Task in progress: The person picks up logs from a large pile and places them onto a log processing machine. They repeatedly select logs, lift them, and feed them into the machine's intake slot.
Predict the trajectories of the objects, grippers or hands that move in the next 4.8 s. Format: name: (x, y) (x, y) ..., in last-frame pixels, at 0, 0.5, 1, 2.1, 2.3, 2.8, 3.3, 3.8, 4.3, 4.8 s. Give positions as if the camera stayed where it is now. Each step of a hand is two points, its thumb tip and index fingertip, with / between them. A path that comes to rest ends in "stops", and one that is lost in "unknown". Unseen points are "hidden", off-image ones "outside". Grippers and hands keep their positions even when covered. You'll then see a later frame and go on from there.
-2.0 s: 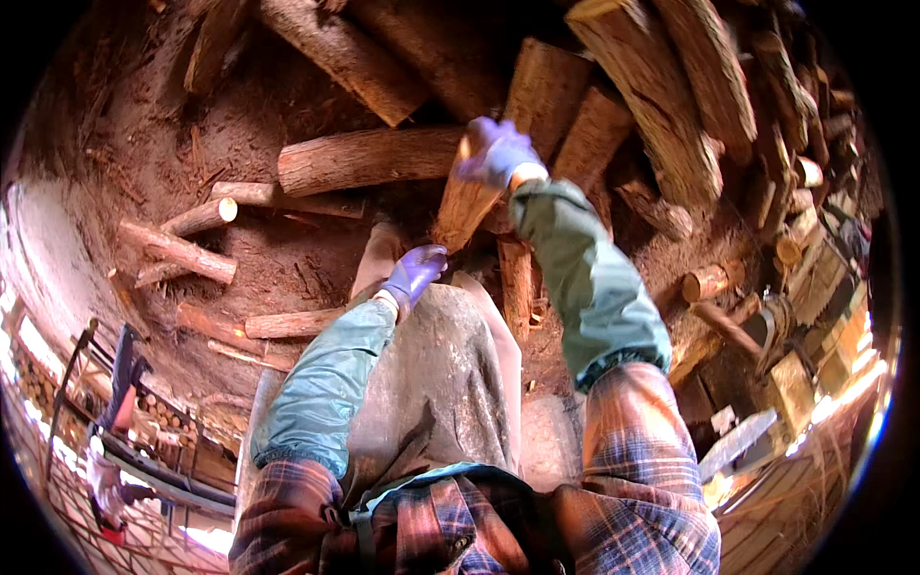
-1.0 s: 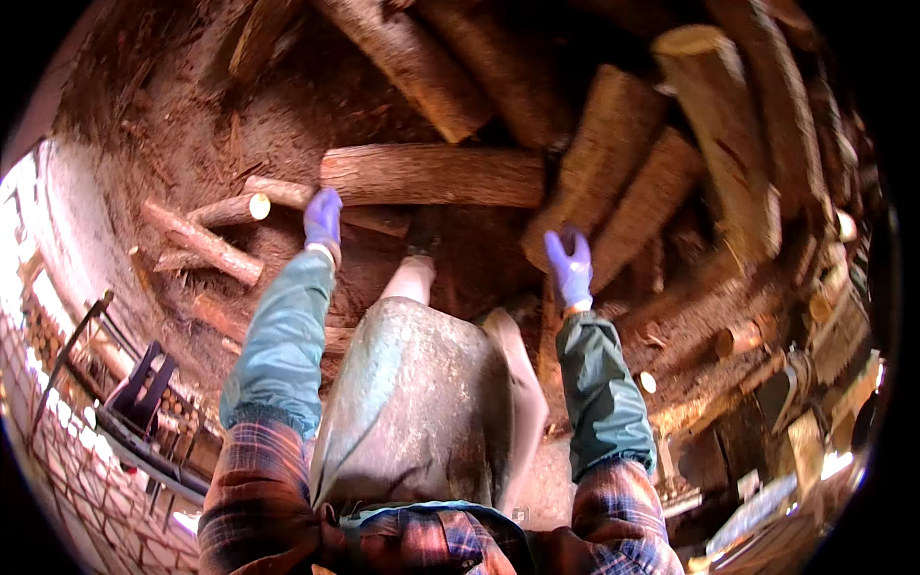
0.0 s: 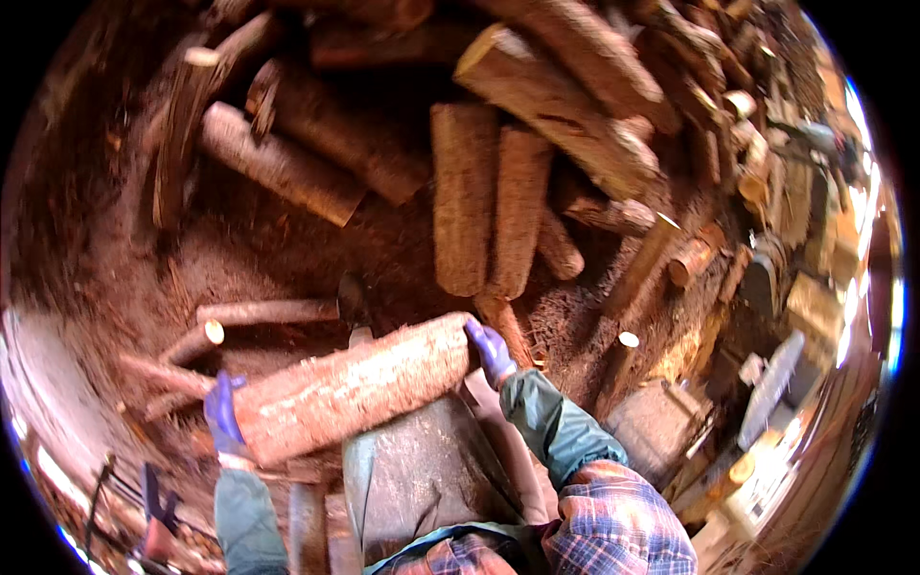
long reddish bark log: (352, 388) (647, 513) (767, 450) (729, 502) stops
long flaky bark log with twig stub: (589, 50) (589, 50) (589, 50) (589, 50) (589, 50) (571, 33) (544, 95) (455, 407) (822, 476) (774, 479)
left hand: (221, 376)/(237, 380) (737, 454)/(699, 448) (797, 440)/(802, 437) (554, 151)/(544, 137) outside outside (358, 7)/(394, 28) (132, 378)/(170, 397) unknown
right hand: (470, 324)/(461, 330) (675, 515)/(664, 504) (782, 451)/(784, 448) (709, 239)/(700, 229) (660, 115)/(642, 121) (676, 123)/(653, 133) (647, 144)/(643, 143) (595, 335)/(572, 323) (805, 470)/(803, 454) (768, 497)/(768, 497)

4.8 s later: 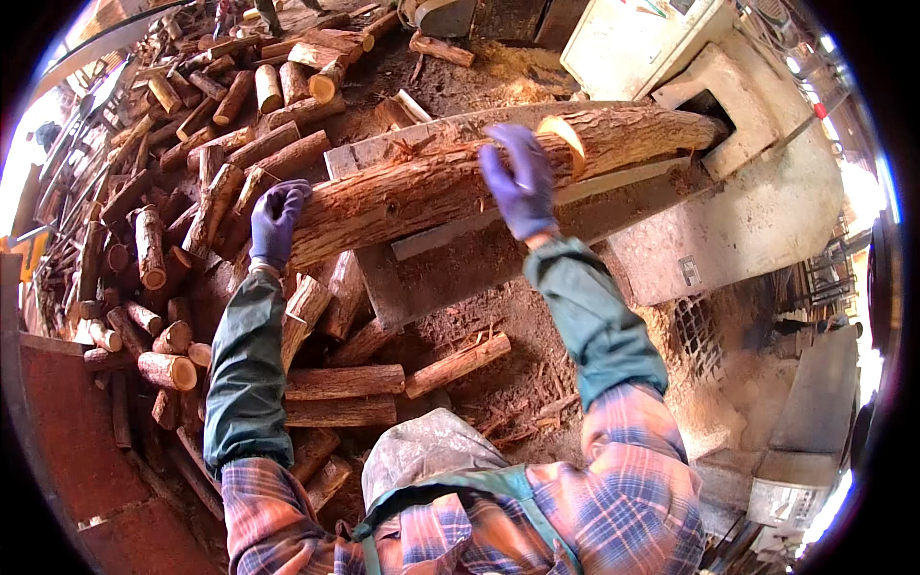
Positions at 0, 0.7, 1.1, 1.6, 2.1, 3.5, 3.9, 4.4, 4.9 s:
long flaky bark log with twig stub: (424, 194) (448, 165) (456, 174) (452, 152) (452, 152) (452, 152) (452, 152) (452, 152) hidden
thick furrowed bark log: (299, 319) (299, 319) (299, 319) (299, 319) (257, 362) (181, 309) (371, 160) (404, 154) (425, 152)
left hand: (297, 192)/(303, 191) (324, 140)/(338, 144) (364, 179)/(361, 172) (312, 417)/(316, 416) (230, 407)/(246, 404) (134, 368)/(151, 352) (251, 170)/(264, 165) (248, 169)/(257, 165) (381, 505)/(386, 507)
right hand: (489, 147)/(494, 140) (487, 113)/(499, 133) (496, 123)/(504, 133) (249, 322)/(244, 315) (286, 285)/(308, 273) (355, 136)/(362, 131) (495, 139)/(510, 120) (443, 116)/(447, 104) (494, 103)/(494, 91)

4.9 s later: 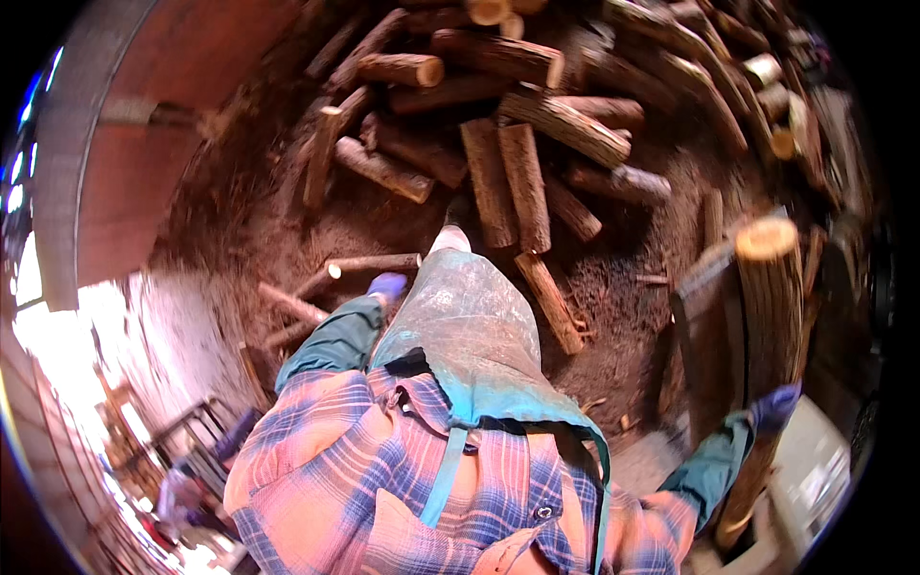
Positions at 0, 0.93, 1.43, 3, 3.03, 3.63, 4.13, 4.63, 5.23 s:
straight brown bark log: (489, 180) (489, 180) (502, 176) (430, 302) (431, 306) (759, 309) (765, 297) (777, 280) (754, 362)
left hand: (412, 276)/(408, 279) (403, 256)/(410, 256) (401, 251)/(410, 248) (382, 190)/(392, 207) (392, 186)/(401, 205) (806, 156)/(799, 177) (787, 200)/(786, 192) (805, 223)/(806, 216) (380, 244)/(378, 248)
right hand: (796, 386)/(802, 383) (501, 157)/(512, 162) (478, 122)/(490, 121) (548, 345)/(537, 338) (550, 360)/(541, 351) (758, 462)/(757, 456) (806, 345)/(799, 350) (812, 363)/(814, 354) (708, 383)/(713, 384)

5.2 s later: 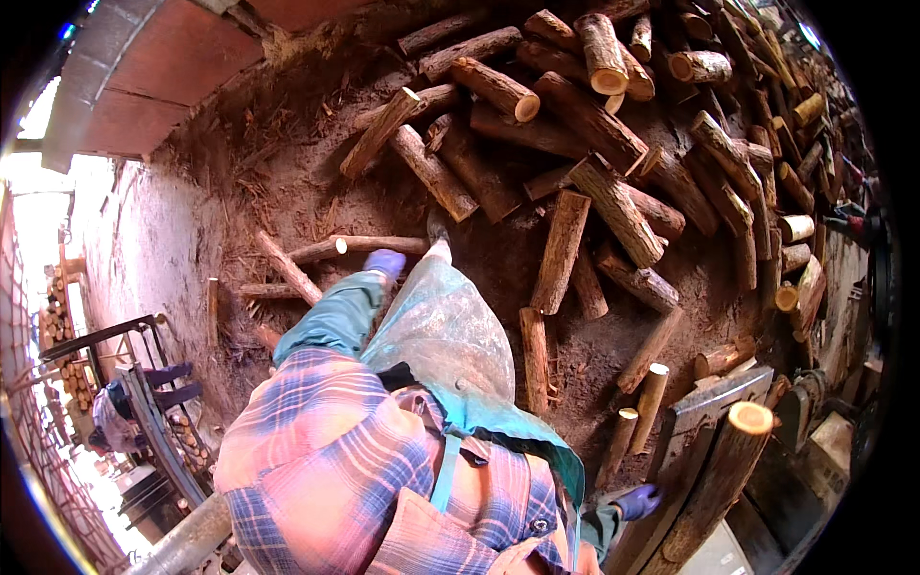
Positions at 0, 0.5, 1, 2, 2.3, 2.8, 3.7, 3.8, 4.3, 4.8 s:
thin log with pale cut end: (379, 132) (379, 132) (379, 132) (379, 132) (392, 114) (354, 130) (296, 160) stops
thick log with splintered branch stub: (474, 170) (474, 170) (474, 170) (474, 170) (474, 170) (474, 170) (436, 193) (430, 197) (585, 337) (717, 488)
left hand: (417, 268)/(411, 271) (474, 198)/(476, 198) (449, 237)/(452, 240) (424, 120)/(428, 114) (397, 111)/(406, 106) (397, 112)/(399, 113) (410, 127)/(414, 130) (407, 119)/(411, 126) (621, 194)/(636, 211) (737, 437)/(734, 434)
right hand: (658, 489)/(661, 490) (540, 367)/(534, 367) (618, 172)/(612, 179) (464, 239)/(459, 246) (446, 214)/(441, 222) (526, 231)/(520, 241) (516, 246)/(506, 247) (505, 262)/(494, 262) (596, 497)/(592, 483) (753, 471)/(750, 474)

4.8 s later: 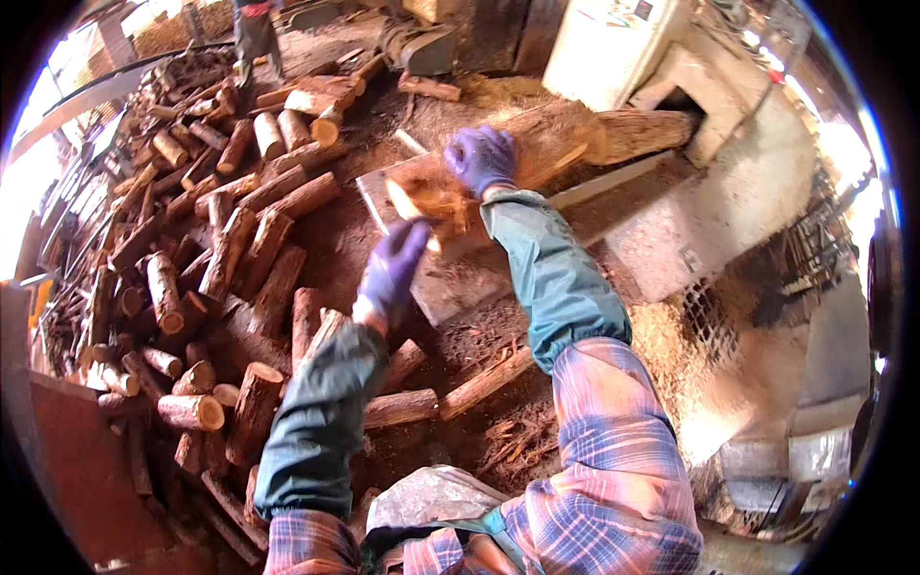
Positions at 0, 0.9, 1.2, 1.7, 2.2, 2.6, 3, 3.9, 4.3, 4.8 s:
thick log with splintered branch stub: (503, 165) (512, 164) (548, 151) (502, 172) (579, 151) stops
thick dark red log: (253, 410) (253, 410) (253, 410) (253, 410) (253, 410) (253, 410) (253, 410) (257, 453) (278, 403) (488, 141)
left hand: (419, 236)/(424, 226) (471, 181)/(451, 154) (516, 148)/(505, 119) (478, 259)/(473, 244) outside (375, 568)/(379, 567) (289, 521)/(293, 519) (227, 474)/(243, 471) (225, 434)/(245, 426) (400, 221)/(397, 204)
right hand: (457, 145)/(463, 142) (559, 211)/(568, 203) (556, 216)/(561, 212) (532, 212)/(539, 196) (525, 340)/(534, 341) (342, 398)/(344, 399) (297, 387)/(307, 397) (263, 402)/(269, 407) (251, 353)/(268, 344) (435, 155)/(452, 143)

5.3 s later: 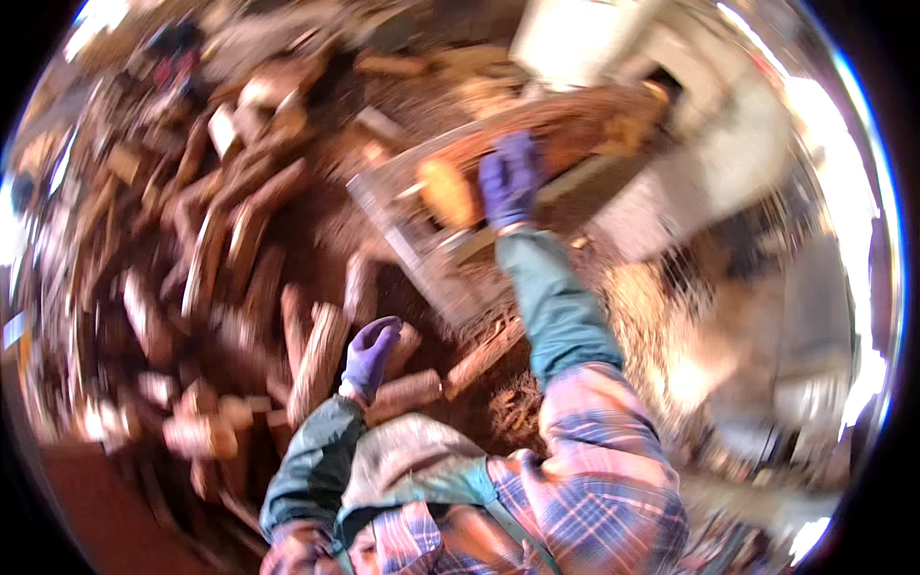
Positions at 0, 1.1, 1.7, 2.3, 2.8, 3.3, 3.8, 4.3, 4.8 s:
thick dark red log: (517, 151) (616, 162) (616, 162) (616, 162) (616, 162) hidden hidden hidden hidden
pale rough bark log: (318, 359) (307, 358) (294, 427) (234, 315) (540, 219) (598, 214) (623, 198) stops
stout log with ringed cut end: (200, 437) (200, 437) (200, 437) (200, 437) (200, 437) (200, 437) (200, 437) (200, 437) (210, 387)
left hand: (397, 327)/(402, 318) (301, 406)/(314, 401) (226, 459)/(235, 451) (170, 366)/(179, 331) (435, 228)/(448, 220) (404, 403)/(399, 393) (321, 495)/(325, 498) (211, 394)/(221, 402) (202, 413)/(217, 399)
right hand: (506, 157)/(514, 147) (362, 285)/(371, 286) (389, 355)/(391, 363) (498, 132)/(498, 131) (516, 181)/(523, 179) (597, 169)/(600, 160) (385, 205)/(384, 193) (205, 367)/(215, 346) (210, 409)/(220, 379)

